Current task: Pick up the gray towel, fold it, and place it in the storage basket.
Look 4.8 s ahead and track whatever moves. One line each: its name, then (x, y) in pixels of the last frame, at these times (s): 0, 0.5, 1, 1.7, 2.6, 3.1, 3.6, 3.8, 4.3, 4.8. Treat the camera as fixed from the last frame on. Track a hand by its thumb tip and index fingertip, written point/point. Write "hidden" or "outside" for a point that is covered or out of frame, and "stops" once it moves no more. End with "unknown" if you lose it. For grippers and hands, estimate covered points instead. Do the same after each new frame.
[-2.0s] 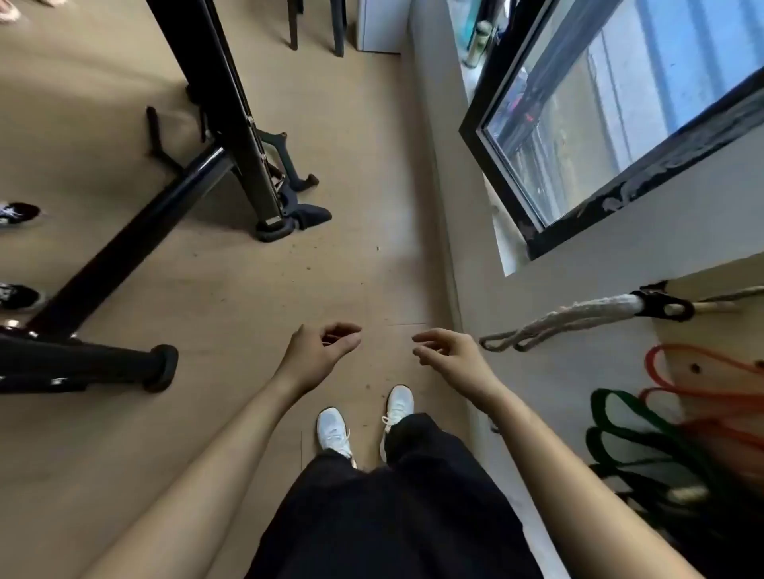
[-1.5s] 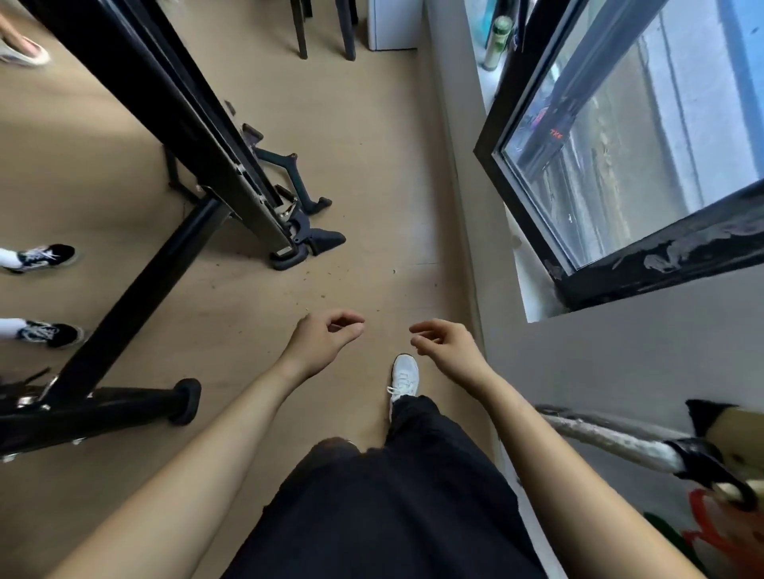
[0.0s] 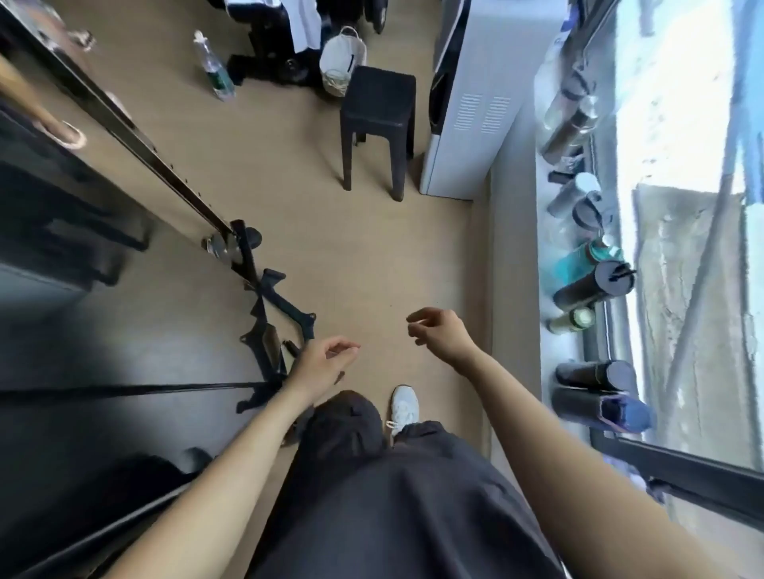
gray towel: (303, 24) (303, 24) (303, 24) (303, 24) (303, 24) (303, 24) (286, 20) (283, 12) outside outside
left hand: (354, 351)/(360, 349) (325, 213)/(329, 214) (279, 86)/(282, 94) outside outside outside outside outside outside outside
right hand: (414, 330)/(408, 325) (390, 197)/(385, 197) (334, 82)/(330, 83) outside outside outside outside outside outside outside

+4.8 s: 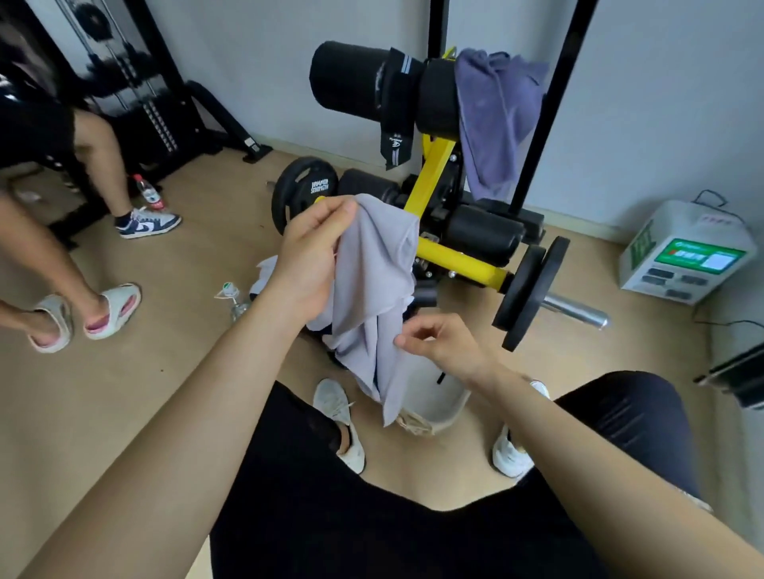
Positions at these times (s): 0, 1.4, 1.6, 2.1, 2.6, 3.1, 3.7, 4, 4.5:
gray towel: (374, 293) (422, 355) (431, 353) (407, 375) (437, 370) (434, 386) (449, 373) (456, 365) (468, 359)
left hand: (350, 208)/(364, 205) (380, 328)/(383, 320) (389, 333)/(396, 325) (404, 331)/(414, 324) (422, 355)/(423, 335) (437, 346)/(430, 347) (442, 373)/(422, 369) (428, 387)/(410, 386) (399, 373)/(400, 367)
right hand: (398, 344)/(400, 344) (505, 335)/(505, 339) (494, 328)/(492, 326) (434, 364)/(434, 362) (447, 350)/(444, 352) (450, 352)/(450, 338) (455, 344)/(455, 336) (489, 320)/(490, 313) (538, 311)/(532, 300)

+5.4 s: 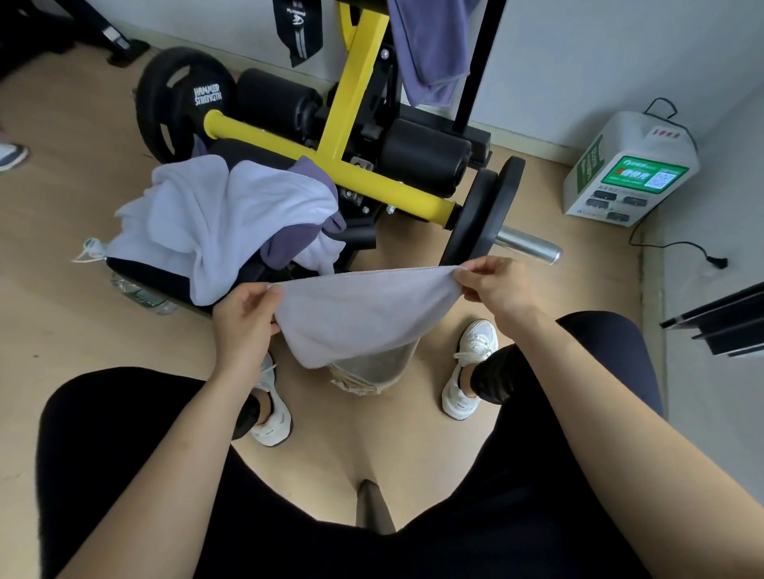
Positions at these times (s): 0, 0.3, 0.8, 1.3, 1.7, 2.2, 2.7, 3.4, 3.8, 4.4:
gray towel: (362, 313) (374, 335) (367, 337) (378, 343) (384, 333) (365, 329) (363, 349) (406, 299) (425, 290) (404, 301)
left hand: (276, 287)/(279, 287) (319, 301)/(324, 300) (365, 312)/(369, 299) (342, 307)/(359, 303) (358, 340)/(351, 308) (345, 303)/(341, 303) (340, 298)/(342, 297) (361, 359)/(357, 353) (335, 338)/(340, 325) (312, 299)/(311, 292)
right hand: (457, 272)/(460, 275) (419, 282)/(420, 286) (377, 315)/(376, 308) (391, 307)/(393, 305) (406, 298)/(408, 294) (415, 310)/(414, 294) (371, 312)/(367, 291) (462, 245)/(441, 230) (519, 235)/(502, 217) (493, 255)/(483, 232)

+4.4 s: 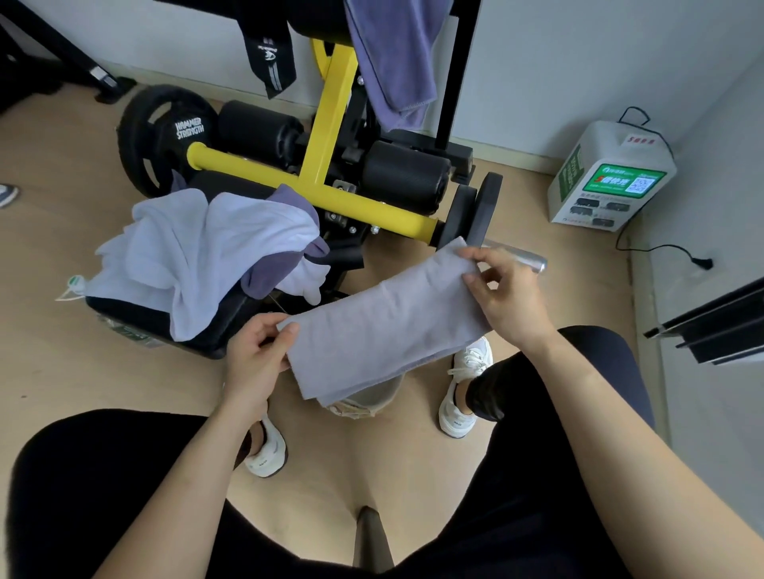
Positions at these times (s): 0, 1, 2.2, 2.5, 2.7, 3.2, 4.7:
gray towel: (384, 325) (357, 353) (342, 348) (338, 357) (337, 361) (356, 339) (352, 336)
left hand: (293, 328)/(292, 321) (331, 332)/(348, 317) (327, 330)/(319, 319) (327, 331)/(316, 323) (322, 321)/(309, 322) (322, 355)/(325, 333) (307, 334)/(308, 309)
right hand: (470, 274)/(459, 252) (356, 323)/(367, 320) (363, 347)/(365, 303) (357, 350)/(355, 299) (357, 343)/(336, 298) (398, 312)/(375, 292) (394, 323)/(400, 304)

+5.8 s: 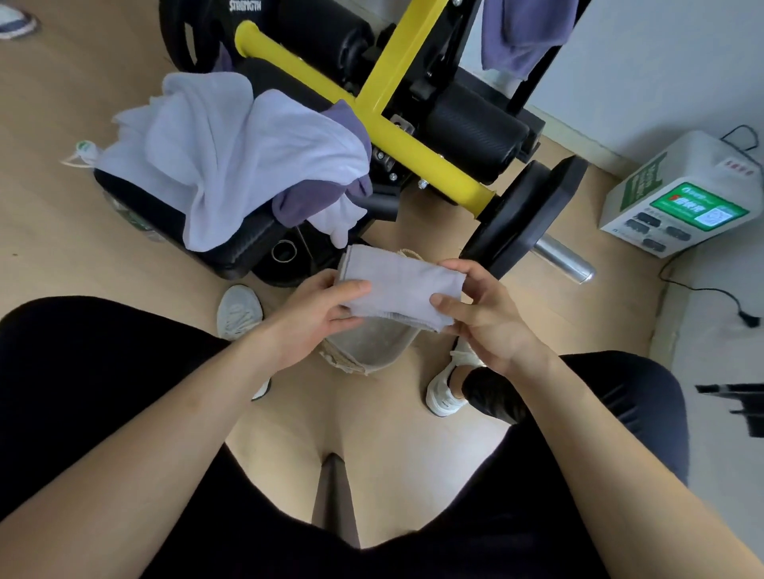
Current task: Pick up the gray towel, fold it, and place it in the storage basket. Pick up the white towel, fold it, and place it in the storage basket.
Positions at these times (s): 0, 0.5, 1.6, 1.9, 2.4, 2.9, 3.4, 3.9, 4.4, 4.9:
gray towel: (400, 288) (384, 276) (392, 290) (394, 284) (394, 287) (388, 290) stops
white towel: (235, 149) (235, 149) (235, 149) (235, 149) (235, 149) (235, 149) (243, 121) (184, 109) (146, 88) (279, 102)
left hand: (370, 289)/(368, 275) (390, 274)/(357, 265) (394, 289)/(374, 287) (407, 302)/(391, 282) (413, 305)/(389, 280) (399, 283)/(395, 272) (268, 206)/(254, 177) (223, 167)/(220, 174) (200, 99)/(228, 116) (275, 190)/(268, 165)
right hand: (430, 301)/(438, 270) (397, 297)/(415, 291) (429, 301)/(421, 279) (430, 304)/(422, 280) (427, 310)/(422, 282) (428, 289)/(422, 278) (348, 192)/(347, 170) (333, 109)/(336, 113) (283, 159)/(263, 53) (348, 63)/(345, 69)

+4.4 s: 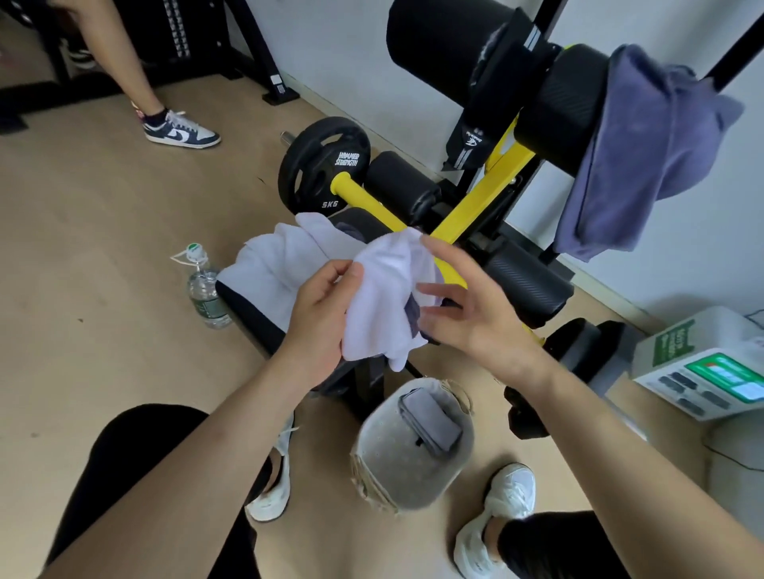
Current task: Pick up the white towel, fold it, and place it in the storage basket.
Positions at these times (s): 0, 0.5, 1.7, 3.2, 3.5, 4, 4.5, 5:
white towel: (380, 293) (444, 302) (424, 531) (399, 462) (431, 461) (421, 472) (441, 502) (417, 503)
left hand: (357, 264)/(369, 275) (386, 333)/(382, 311) (477, 507)/(440, 513) (405, 464)/(421, 451) (393, 449)/(409, 446) (452, 450)/(452, 442) (459, 476)/(471, 463) (465, 483)/(475, 478)
right hand: (417, 322)/(421, 244) (504, 275)/(498, 277) (480, 513)/(478, 512) (500, 472)/(505, 478) (528, 456)/(538, 467) (518, 470)/(507, 456) (489, 482)/(486, 475) (470, 485)/(481, 487)

